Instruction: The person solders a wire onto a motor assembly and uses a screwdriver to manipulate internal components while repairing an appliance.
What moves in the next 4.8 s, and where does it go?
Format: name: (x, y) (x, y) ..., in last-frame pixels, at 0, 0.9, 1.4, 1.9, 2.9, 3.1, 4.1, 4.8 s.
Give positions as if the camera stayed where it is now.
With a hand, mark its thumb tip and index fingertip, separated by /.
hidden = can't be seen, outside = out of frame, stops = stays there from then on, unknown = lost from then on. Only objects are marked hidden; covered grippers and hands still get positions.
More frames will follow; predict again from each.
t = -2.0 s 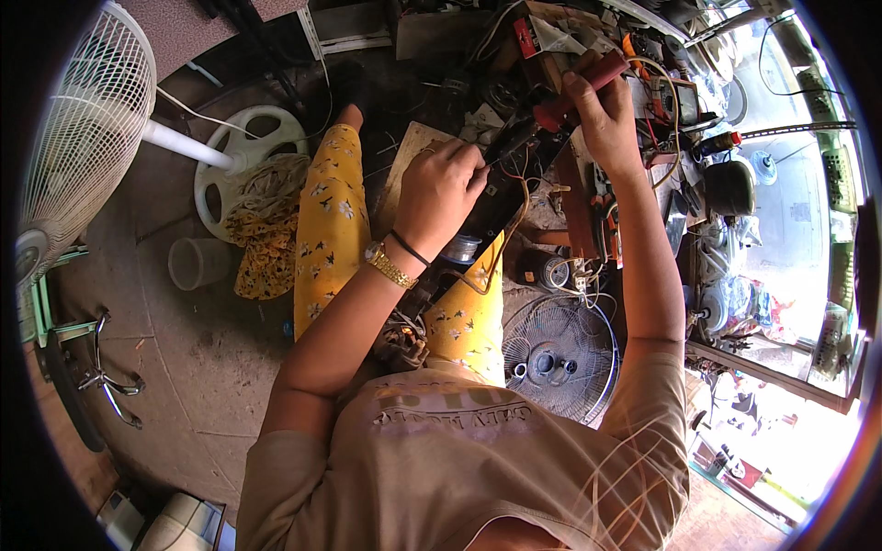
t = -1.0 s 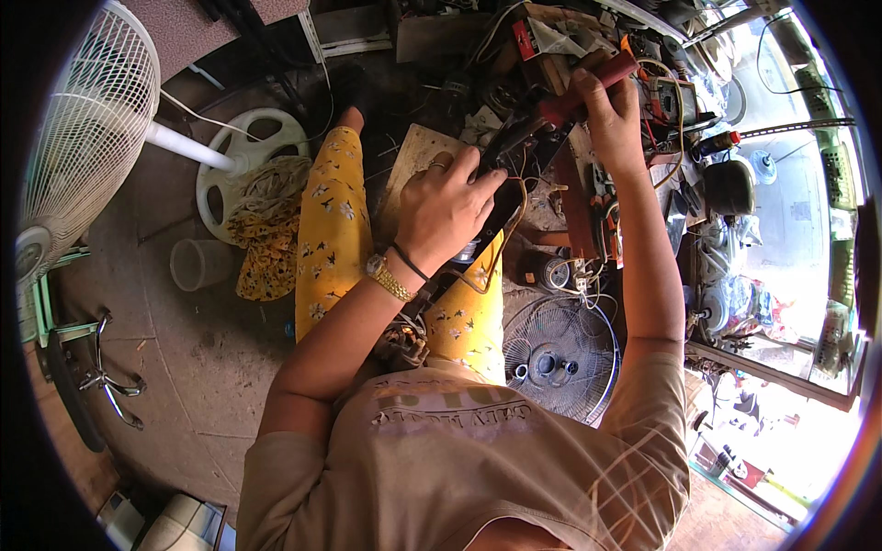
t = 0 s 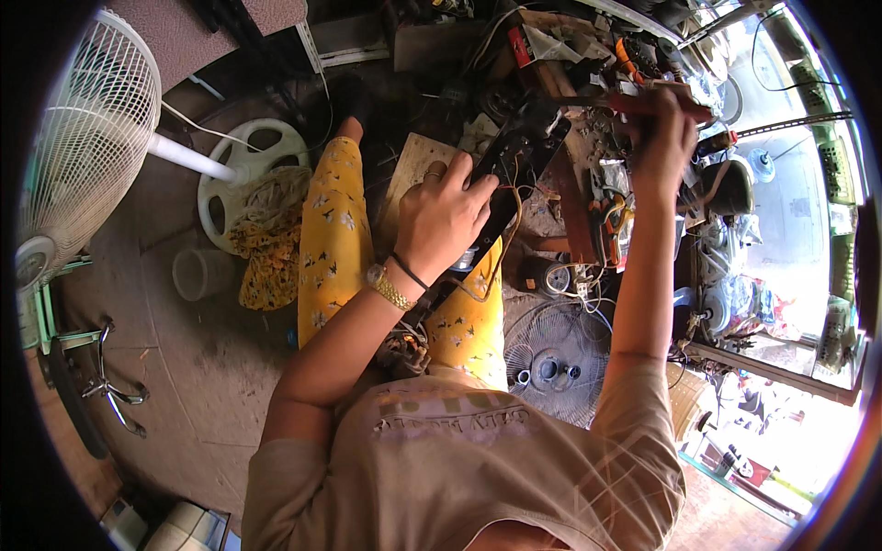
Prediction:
red-handled soldering iron: (623, 102) (738, 345) (728, 334) (721, 337) (593, 235) (583, 224) (586, 209) (587, 206)
left hand: (484, 201)/(493, 183) (477, 205)/(491, 188) (480, 202)/(489, 169) (476, 206)/(478, 189) (505, 191)/(502, 169) (500, 186)/(496, 168) (496, 165)/(497, 156) (494, 169)/(491, 159)
right hand: (670, 99)/(653, 95) (741, 356)/(743, 339) (731, 346)/(725, 332) (724, 351)/(722, 331) (540, 238)/(573, 242) (527, 227)/(563, 232) (522, 212)/(561, 221) (522, 208)/(562, 218)

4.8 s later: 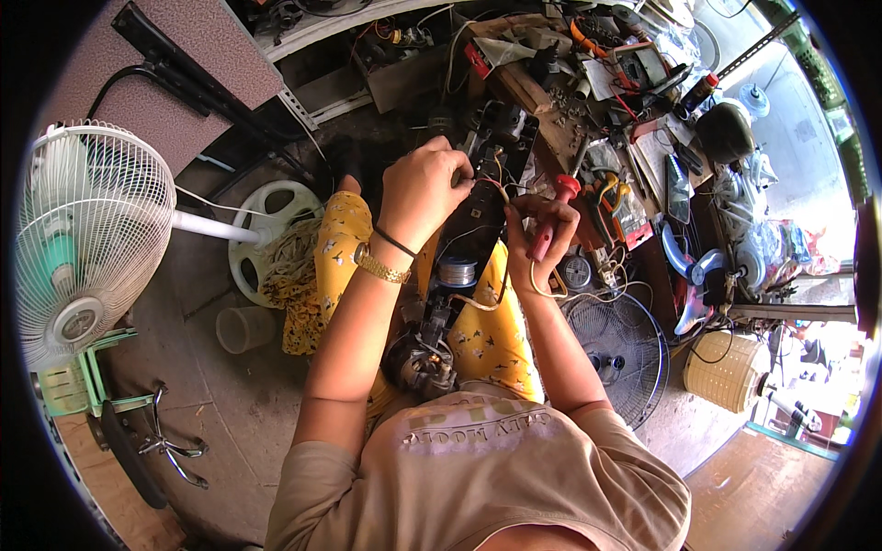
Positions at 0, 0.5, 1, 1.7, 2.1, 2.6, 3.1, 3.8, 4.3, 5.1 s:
red-handled soldering iron: (565, 191) (561, 183) (556, 184) (610, 241) (584, 262) (528, 238) (546, 247) (521, 235) stops
left hand: (467, 182)/(462, 173) (471, 176)/(462, 171) (468, 177)/(461, 167) (492, 229)/(485, 221) (462, 202)/(457, 198) (453, 193)/(453, 187) (450, 188)/(441, 173) (451, 191)/(466, 177) (450, 183)/(469, 167) (452, 180)/(469, 166)
right hand: (505, 210)/(543, 210) (502, 204)/(534, 202) (505, 205)/(532, 202) (617, 307)/(634, 249) (586, 302)/(595, 275) (537, 257)/(548, 245) (556, 271)/(567, 260) (529, 254)/(539, 246) stops

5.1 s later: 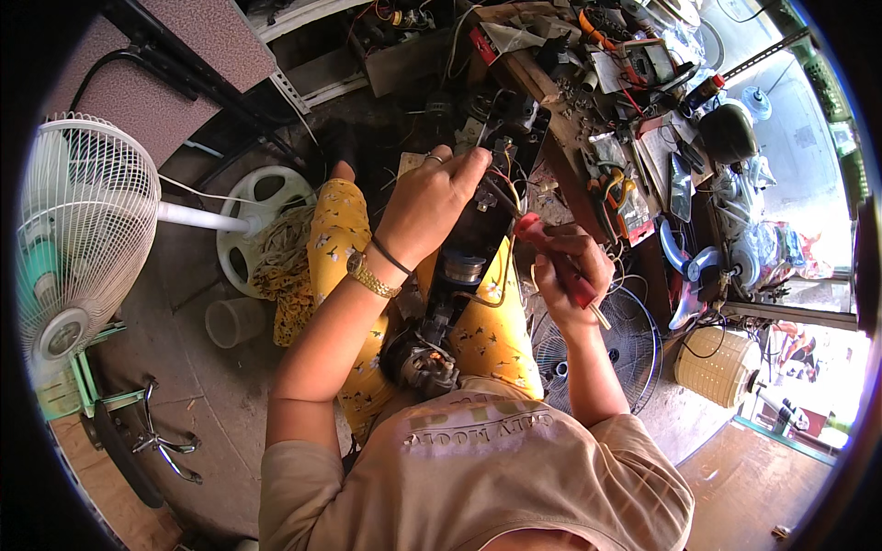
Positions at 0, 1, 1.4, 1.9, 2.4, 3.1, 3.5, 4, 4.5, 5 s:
left hand: (463, 172)/(482, 158) (463, 175)/(481, 161) (466, 175)/(482, 162) (470, 173)/(482, 161) (486, 165)/(487, 158) (489, 169)/(492, 162) (488, 166)/(486, 161) (481, 158)/(482, 153) stops

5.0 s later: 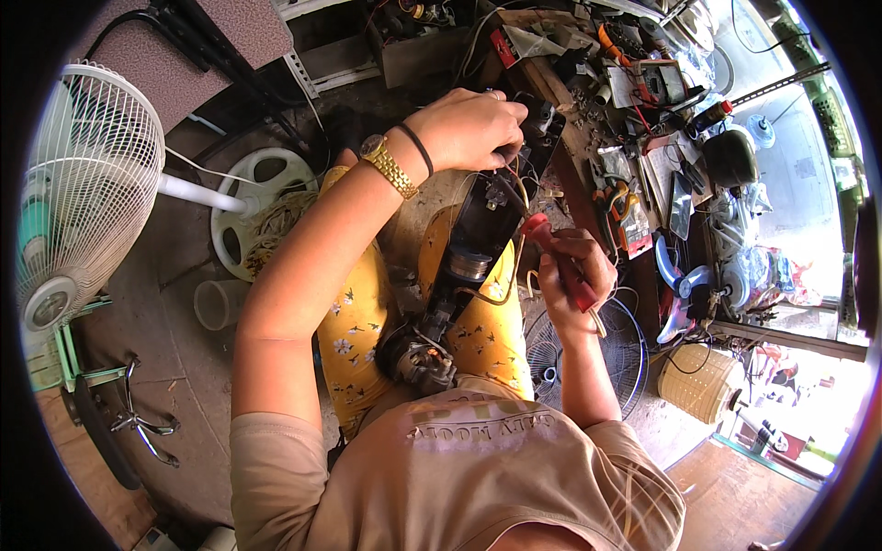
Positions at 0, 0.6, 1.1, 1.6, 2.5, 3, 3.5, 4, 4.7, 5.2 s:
red-handled soldering iron: (539, 229) (528, 226) (532, 234) (542, 233) (535, 232) (535, 232) (534, 231) (532, 236) (554, 255) (686, 263)

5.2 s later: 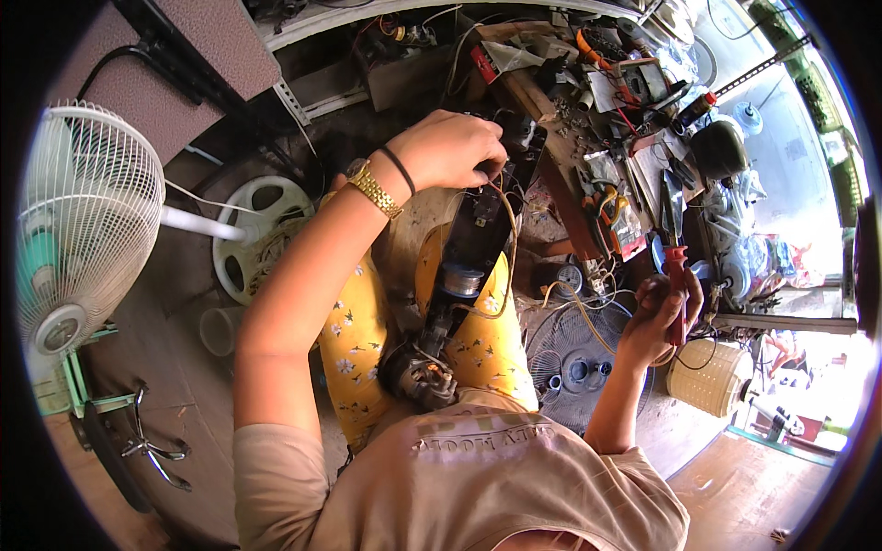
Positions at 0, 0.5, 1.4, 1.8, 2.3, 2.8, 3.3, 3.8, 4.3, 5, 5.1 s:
red-handled soldering iron: (675, 260) (679, 269) (610, 205) (601, 200) (643, 253) (682, 267) (645, 216) (689, 265) (603, 313) (681, 252) (680, 251)
yellow-handled pliers: (609, 204) (609, 204) (609, 204) (609, 204) (609, 204) (609, 204) (613, 201) (631, 214) (500, 287) (445, 255) (445, 256)
left hand: (483, 176)/(484, 170) (478, 178)/(478, 169) (499, 165)/(483, 156) (498, 159)/(487, 153) (460, 204)/(468, 198) (450, 200)/(443, 198) (457, 283)/(469, 268) (519, 327)/(515, 279) (520, 318)/(521, 272) (453, 270)/(465, 272) (453, 270)/(464, 273)
right hand: (680, 296)/(685, 270) (680, 295)/(690, 280) (557, 227)/(584, 227) (559, 243)/(594, 220) (678, 299)/(662, 264) (697, 303)/(701, 277) (609, 214)/(629, 215) (632, 243)/(658, 261) (513, 351)/(547, 351) (677, 336)/(690, 278) (678, 335)/(689, 277)

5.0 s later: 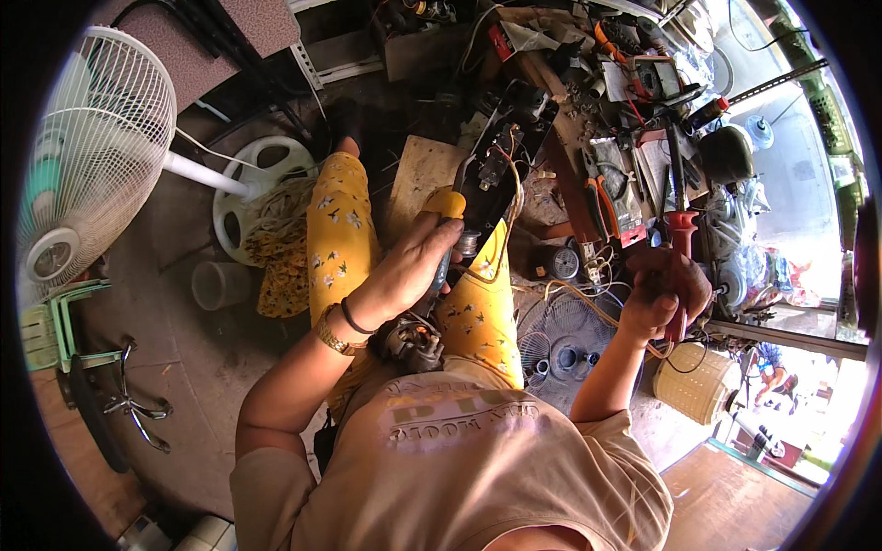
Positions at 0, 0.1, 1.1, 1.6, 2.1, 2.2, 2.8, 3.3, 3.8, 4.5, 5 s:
red-handled soldering iron: (681, 225) (680, 224) (660, 212) (586, 172) (534, 143) (533, 147) (528, 147) (515, 142) stops
left hand: (452, 224)/(463, 231) (452, 224)/(462, 232) (459, 223)/(456, 232) (462, 217)/(450, 228) (459, 218)/(451, 230) (458, 217)/(450, 230) (458, 216)/(455, 223) (455, 217)/(446, 235) (453, 211)/(463, 224) (448, 203)/(465, 225) (441, 199)/(464, 222)
right hand: (674, 309)/(688, 253) (674, 308)/(688, 252) (663, 295)/(671, 239) (626, 195)/(607, 180) (574, 135)/(556, 135) (573, 137)/(555, 138) (564, 137)/(547, 136) (547, 130)/(535, 132) (551, 131)/(538, 134) stops

